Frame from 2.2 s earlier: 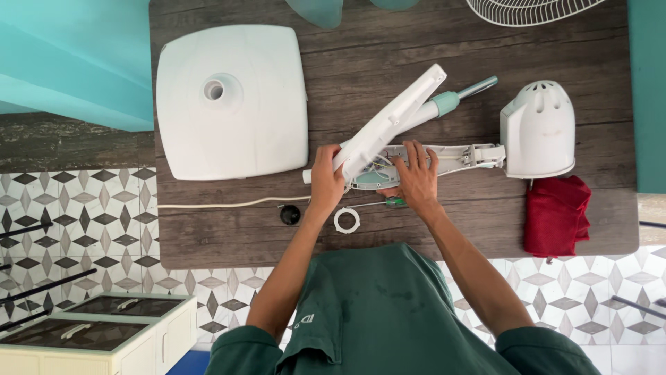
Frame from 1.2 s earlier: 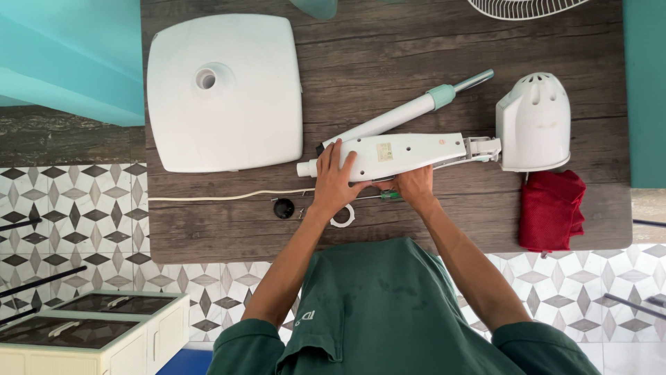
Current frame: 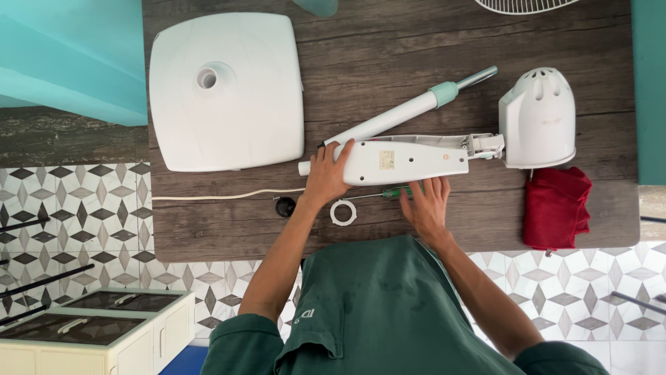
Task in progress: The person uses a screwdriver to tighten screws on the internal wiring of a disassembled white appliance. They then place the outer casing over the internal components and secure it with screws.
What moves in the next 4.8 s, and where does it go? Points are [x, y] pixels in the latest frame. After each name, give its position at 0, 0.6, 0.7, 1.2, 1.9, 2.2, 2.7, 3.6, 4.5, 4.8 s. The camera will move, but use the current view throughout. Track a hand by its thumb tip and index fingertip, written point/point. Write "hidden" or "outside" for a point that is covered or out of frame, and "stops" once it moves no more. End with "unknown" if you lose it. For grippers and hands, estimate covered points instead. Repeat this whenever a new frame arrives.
white fan body with motor head: [487, 146] [487, 146] [487, 146] [482, 140] [480, 139] [481, 140] [482, 140] [508, 122] [514, 128] [514, 128]
left hand: [353, 183]/[351, 141] [357, 183]/[351, 141] [355, 183]/[352, 141] [361, 188]/[339, 134] [361, 189]/[328, 131] [359, 192]/[334, 139] [367, 190]/[378, 137] [368, 194]/[379, 142] [366, 184]/[377, 135] [373, 188]/[378, 137]
right hand: [404, 193]/[409, 179] [385, 198]/[390, 139] [388, 199]/[388, 141] [396, 189]/[394, 139] [391, 191]/[390, 139] [392, 189]/[389, 140] [391, 189]/[389, 141] [470, 174]/[453, 126] [456, 159]/[464, 131] [458, 157]/[468, 129]

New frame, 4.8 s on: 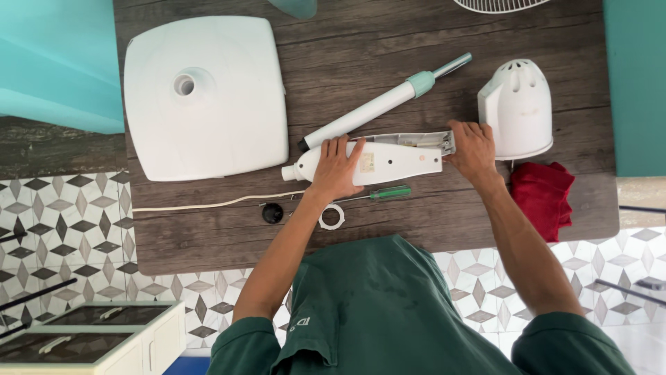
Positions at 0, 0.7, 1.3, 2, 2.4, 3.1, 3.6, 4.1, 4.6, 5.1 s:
white plastic casing cover with label: [375, 162] [383, 153] [384, 152] [386, 153] [388, 153] [388, 152] [387, 152] [384, 150] [367, 150] [361, 149]
white fan body with motor head: [495, 123] [493, 124] [493, 126] [494, 125] [496, 126] [498, 122] [497, 123] [483, 131] [461, 132] [455, 133]
left hand: [360, 189]/[362, 138] [374, 184]/[370, 130] [376, 185]/[371, 131] [375, 183]/[376, 131] [385, 186]/[373, 132] [352, 183]/[347, 135] [350, 181]/[346, 135] [348, 178]/[344, 134] [345, 176]/[340, 133] [333, 170]/[341, 133]
right hand: [443, 154]/[451, 126] [438, 161]/[454, 114] [438, 160]/[446, 121] [441, 158]/[447, 123] [442, 159]/[447, 127] [444, 155]/[450, 126] [444, 155]/[449, 124] [417, 169]/[433, 117] [370, 178]/[370, 131] [363, 180]/[368, 129]

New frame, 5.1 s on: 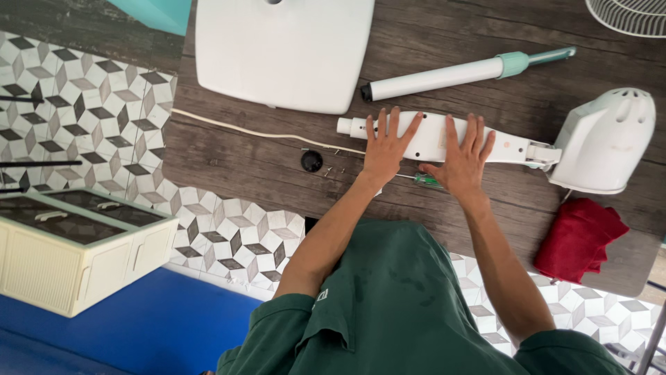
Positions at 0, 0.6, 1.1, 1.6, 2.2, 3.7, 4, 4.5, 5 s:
white plastic casing cover with label: [433, 138] [442, 133] [445, 130] [445, 131] [447, 134] [457, 144] stops
white fan body with motor head: [543, 154] [533, 146] [532, 143] [533, 143] [537, 146] [554, 159] stops
left hand: [393, 148]/[421, 113] [408, 134]/[411, 107] [414, 138]/[413, 105] [400, 134]/[415, 107] [398, 136]/[416, 109] [408, 164]/[428, 119] [406, 162]/[427, 120] [441, 178]/[447, 117] [440, 169]/[466, 119]
right hand: [421, 169]/[449, 119] [339, 140]/[331, 132] [338, 153]/[340, 156] [337, 160]/[338, 161] [337, 162]/[339, 163] [487, 119]/[491, 117] stops

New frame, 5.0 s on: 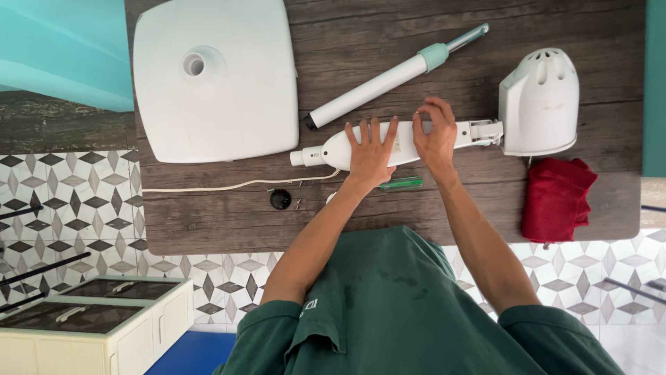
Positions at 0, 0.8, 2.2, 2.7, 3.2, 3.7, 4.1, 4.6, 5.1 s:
green-handled screwdriver: [385, 185] [385, 185] [385, 185] [385, 185] [385, 185] [385, 185] [384, 186] [407, 188] [456, 160]
right hand: [417, 116]/[420, 112] [422, 146]/[422, 142] [420, 149]/[422, 139] [421, 146]/[423, 138] [422, 178]/[420, 171] [416, 192]/[413, 173] [415, 194]/[413, 179] [437, 199]/[438, 185] [495, 158]/[494, 144]

